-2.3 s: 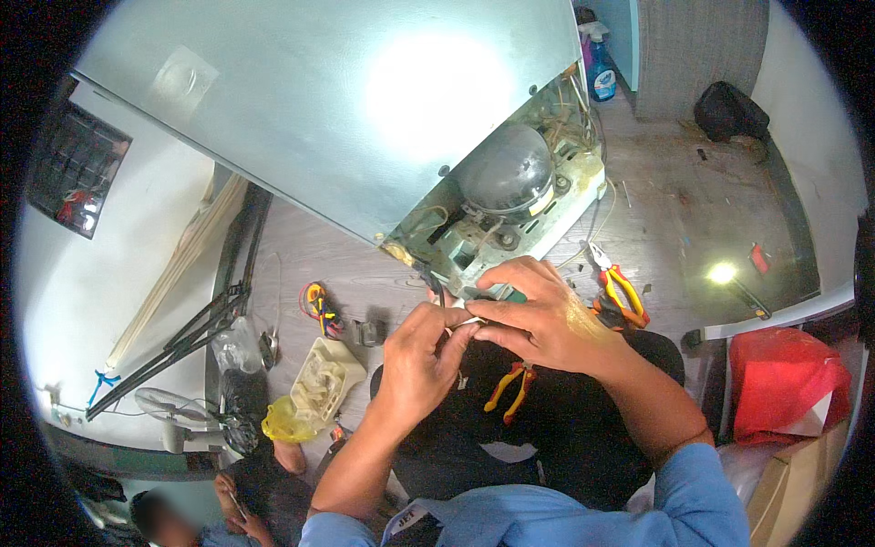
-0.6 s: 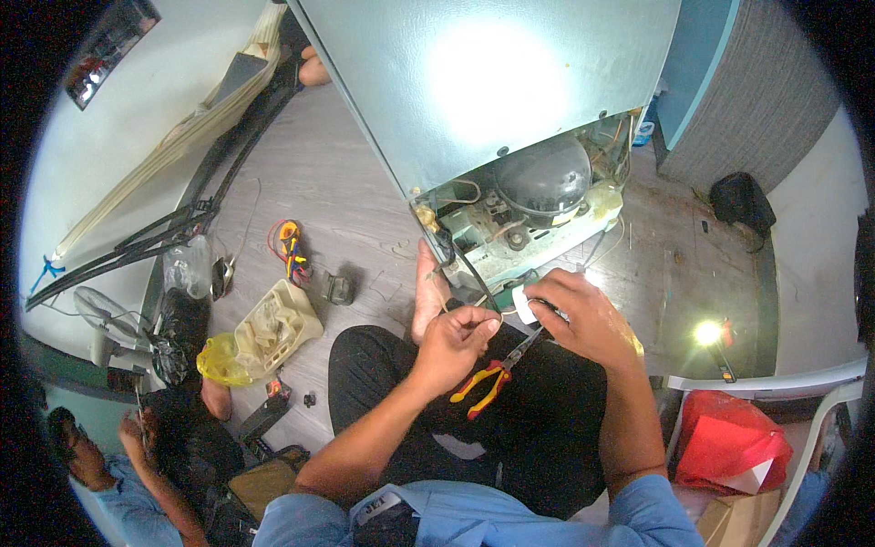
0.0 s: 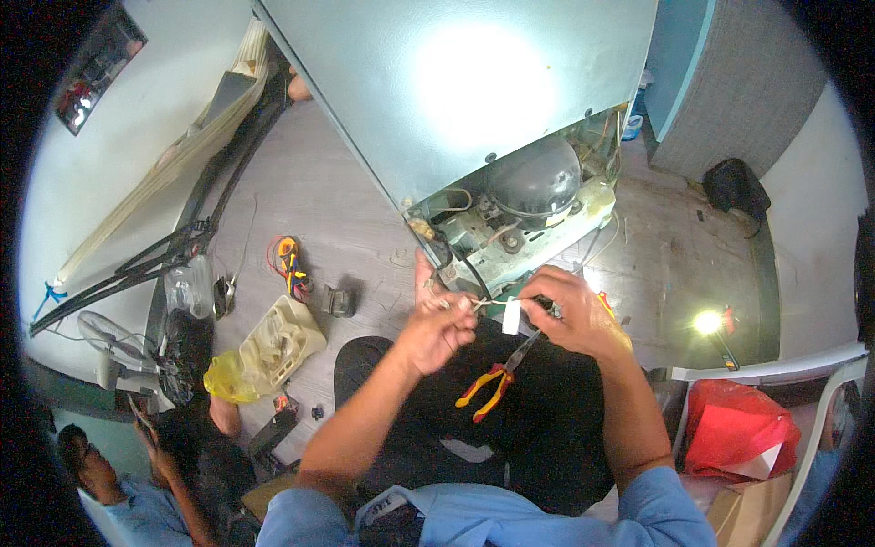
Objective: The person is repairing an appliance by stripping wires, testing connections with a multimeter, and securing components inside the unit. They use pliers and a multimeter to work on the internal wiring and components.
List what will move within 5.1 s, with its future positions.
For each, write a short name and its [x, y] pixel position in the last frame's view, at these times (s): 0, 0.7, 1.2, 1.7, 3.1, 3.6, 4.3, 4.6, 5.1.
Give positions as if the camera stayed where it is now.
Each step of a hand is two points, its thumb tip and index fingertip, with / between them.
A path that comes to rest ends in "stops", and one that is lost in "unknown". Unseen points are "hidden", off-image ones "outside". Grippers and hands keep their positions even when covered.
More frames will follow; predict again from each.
roll of white electrical tape: [511, 316] [498, 299] [513, 312] [510, 301] [511, 318] [495, 286] [500, 301] [490, 297] [488, 316]
black cable with wire leads: [488, 302] [476, 294] [486, 302] [487, 304] [492, 305] [496, 311] [480, 304] [471, 293] [476, 293]
left hand: [463, 302]/[471, 289] [494, 314]/[516, 289] [526, 326]/[516, 300] [481, 322]/[477, 303] [508, 315]/[518, 318] [483, 281]/[500, 283] [518, 324]/[507, 300] [496, 294]/[501, 296] [473, 295]/[487, 288]
right hand: [527, 307]/[527, 299] [529, 315]/[530, 304] [523, 318]/[526, 306] [521, 313]/[522, 298] [525, 317]/[519, 305] [526, 314]/[523, 298] [518, 319]/[514, 313] [515, 323]/[517, 315] [518, 317]/[523, 309]

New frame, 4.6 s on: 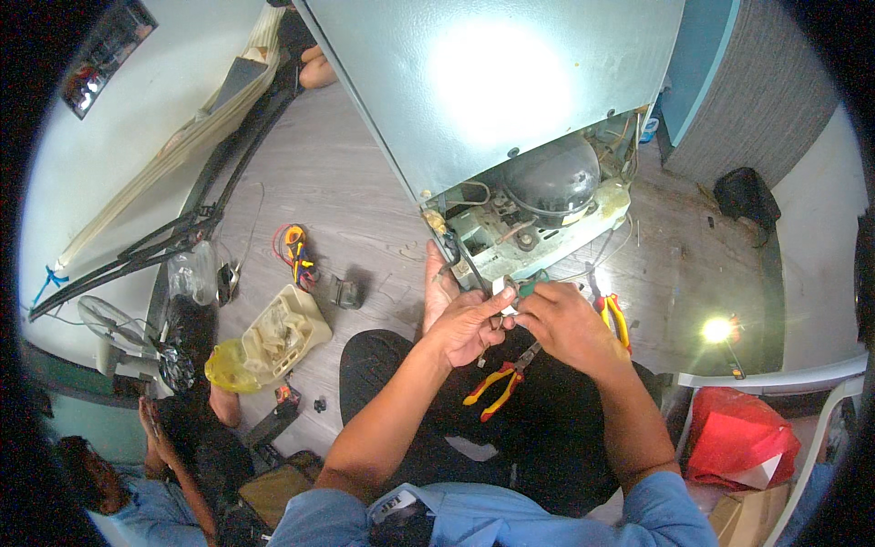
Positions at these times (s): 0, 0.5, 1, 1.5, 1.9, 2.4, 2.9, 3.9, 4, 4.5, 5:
roll of white electrical tape: [503, 294] [501, 314] [518, 297] [508, 305] [520, 297] [523, 320] [515, 309] [529, 312] [533, 311] [534, 293] [539, 264]
black cable with wire leads: [484, 290] [489, 289] [500, 297] [494, 280] [505, 296] [505, 294] [488, 279] [504, 293] [505, 292] [511, 292] [513, 288]
left hand: [510, 291]/[514, 293] [487, 292]/[501, 285] [527, 316]/[530, 305] [492, 266]/[511, 272] [539, 321]/[525, 291] [530, 314]/[521, 279] [502, 285]/[514, 285] [517, 302]/[520, 296] [518, 301]/[519, 297] [508, 296]/[487, 274] [514, 296]/[511, 285]
right hand: [527, 322]/[530, 314] [531, 316]/[536, 308] [531, 314]/[532, 305] [534, 309]/[534, 300] [536, 309]/[538, 303] [543, 318]/[536, 305] [545, 314]/[536, 301] [536, 307]/[532, 295] [535, 299]/[534, 284] [533, 307]/[536, 302] [540, 289]/[543, 277]

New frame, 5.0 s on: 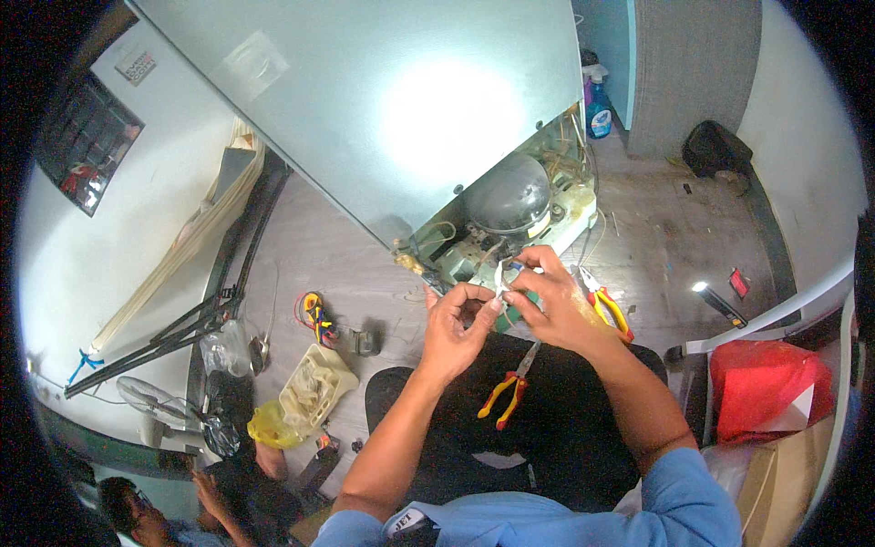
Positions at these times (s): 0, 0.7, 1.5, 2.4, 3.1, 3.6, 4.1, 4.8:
roll of white electrical tape: [505, 276] [492, 314] [501, 276] [499, 281] hidden hidden [543, 417] [504, 403]
black cable with wire leads: [489, 302] [442, 290] [485, 291] [493, 267] [459, 322] [477, 340] [476, 350] [467, 350]
left hand: [493, 309]/[490, 301] [496, 318]/[492, 305] [487, 290]/[488, 292] [493, 259]/[495, 266] [466, 317]/[460, 309] [483, 329]/[476, 329] [482, 363]/[493, 358] [470, 370]/[482, 366]
right hand: [511, 297]/[512, 286] [500, 298]/[493, 264] [495, 297]/[501, 277] [483, 320]/[495, 310] [531, 416]/[535, 403] [479, 372]/[486, 362] [528, 381]/[539, 385] [515, 430]/[517, 415]

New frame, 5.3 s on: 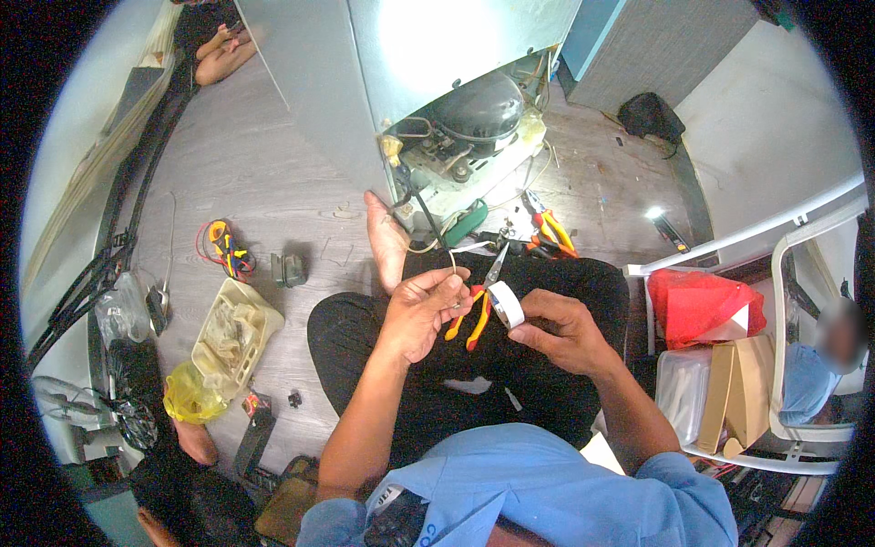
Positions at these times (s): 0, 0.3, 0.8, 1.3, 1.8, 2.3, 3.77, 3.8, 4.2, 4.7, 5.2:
roll of white electrical tape: [505, 304] [506, 293] [512, 300] [513, 299] [513, 276] [564, 242] hidden hidden hidden [438, 278] [435, 280]
black cable with wire leads: [450, 256] [454, 254] [457, 216] [457, 216] [457, 216] [444, 229] [450, 227] [451, 228] [450, 250] [418, 260] [422, 263]
left hand: [453, 278]/[464, 273] [449, 276]/[467, 272] [489, 315]/[467, 256] [489, 317]/[481, 261] [493, 290]/[493, 278] [458, 242]/[447, 234] [469, 245]/[467, 236] [469, 247]/[466, 238] [458, 264]/[458, 262] [418, 290]/[417, 270] [422, 286]/[426, 279]
right hand: [512, 339]/[508, 320] [510, 322]/[506, 312] [508, 331]/[513, 312] [513, 337]/[510, 312] [507, 306]/[511, 287] [565, 264]/[570, 258] [493, 408]/[507, 376] [482, 409]/[497, 376] [533, 388]/[547, 363] [439, 279]/[462, 298] [432, 285]/[461, 295]

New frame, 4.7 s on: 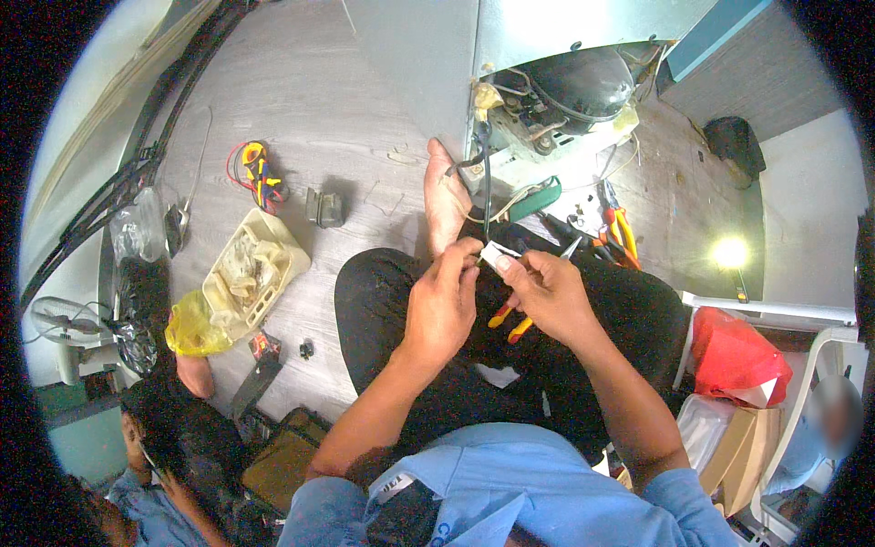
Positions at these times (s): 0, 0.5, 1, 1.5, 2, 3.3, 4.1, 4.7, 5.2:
roll of white electrical tape: [498, 260] [494, 262] [477, 275] [467, 254] [455, 216] [460, 245] [458, 258] [461, 263] [453, 236]
black cable with wire leads: [485, 239] [487, 243] [471, 230] [477, 226] [488, 219] [480, 221] [482, 225] [484, 223] [484, 216]
left hand: [472, 268]/[476, 246] [477, 264]/[482, 255] [462, 255]/[453, 256] [451, 238]/[470, 257] [462, 233]/[451, 204] [483, 263]/[467, 243] [438, 225]/[442, 218] [459, 251]/[448, 214] [468, 242]/[460, 222]
right hand: [499, 262]/[516, 286] [489, 267]/[516, 282] [463, 245]/[468, 247] [466, 242]/[470, 248] [473, 235]/[479, 242] [468, 238]/[476, 240] [472, 246]/[481, 242] [473, 244]/[468, 236] [474, 236]/[476, 223]

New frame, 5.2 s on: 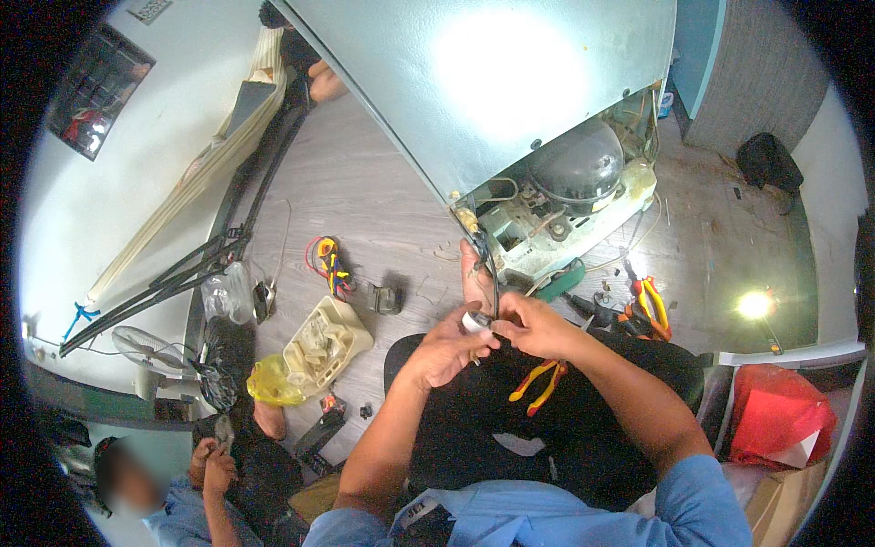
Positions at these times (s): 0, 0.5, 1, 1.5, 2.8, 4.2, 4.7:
roll of white electrical tape: [477, 324] [462, 311] [474, 313] [478, 315] [492, 346] [482, 310] [474, 320]
black cable with wire leads: [494, 308] [496, 280] [497, 282] [503, 279] stops
left hand: [486, 329]/[486, 311] [460, 304]/[474, 303] [484, 335]/[472, 305] [482, 340]/[480, 308] [487, 333]/[476, 300] [485, 326]/[479, 302] [477, 340]/[473, 304]
right hand: [493, 323]/[497, 312] [500, 328]/[491, 318] [497, 330]/[498, 327] [500, 333]/[501, 328] [499, 332]/[501, 328] [503, 328]/[504, 325] [495, 335]/[492, 332]

